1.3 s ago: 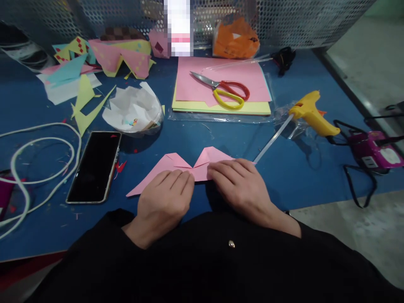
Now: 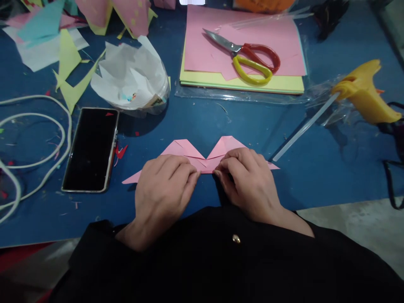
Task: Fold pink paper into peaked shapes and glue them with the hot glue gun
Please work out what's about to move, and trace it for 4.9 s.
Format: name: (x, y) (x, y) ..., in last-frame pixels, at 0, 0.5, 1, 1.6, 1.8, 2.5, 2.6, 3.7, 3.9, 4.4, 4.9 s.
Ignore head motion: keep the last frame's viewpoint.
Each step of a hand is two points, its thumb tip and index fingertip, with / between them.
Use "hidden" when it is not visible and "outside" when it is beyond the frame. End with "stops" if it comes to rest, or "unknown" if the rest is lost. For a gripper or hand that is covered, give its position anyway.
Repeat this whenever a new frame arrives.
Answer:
left hand: (196, 171)/(193, 174) (200, 170)/(197, 175) (199, 168)/(195, 173) (216, 190)/(217, 177) (221, 193)/(218, 174) (233, 199)/(230, 171) (233, 199)/(232, 170) (240, 201)/(241, 168) (240, 200)/(240, 168) (242, 202)/(244, 167) (246, 201)/(248, 166)
right hand: (217, 167)/(220, 170) (217, 166)/(219, 169) (216, 166)/(221, 169) (221, 165)/(226, 167) (229, 165)/(234, 167) (241, 162)/(244, 164) (242, 164)/(245, 165) (251, 161)/(248, 166) (250, 161)/(246, 165) (256, 161)/(251, 165) (258, 159)/(256, 163)

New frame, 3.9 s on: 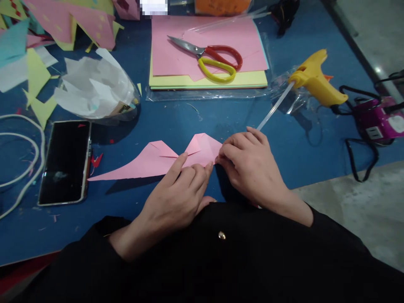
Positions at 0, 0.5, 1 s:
right hand: (221, 155)/(220, 160) (225, 155)/(224, 160) (228, 153)/(228, 157)

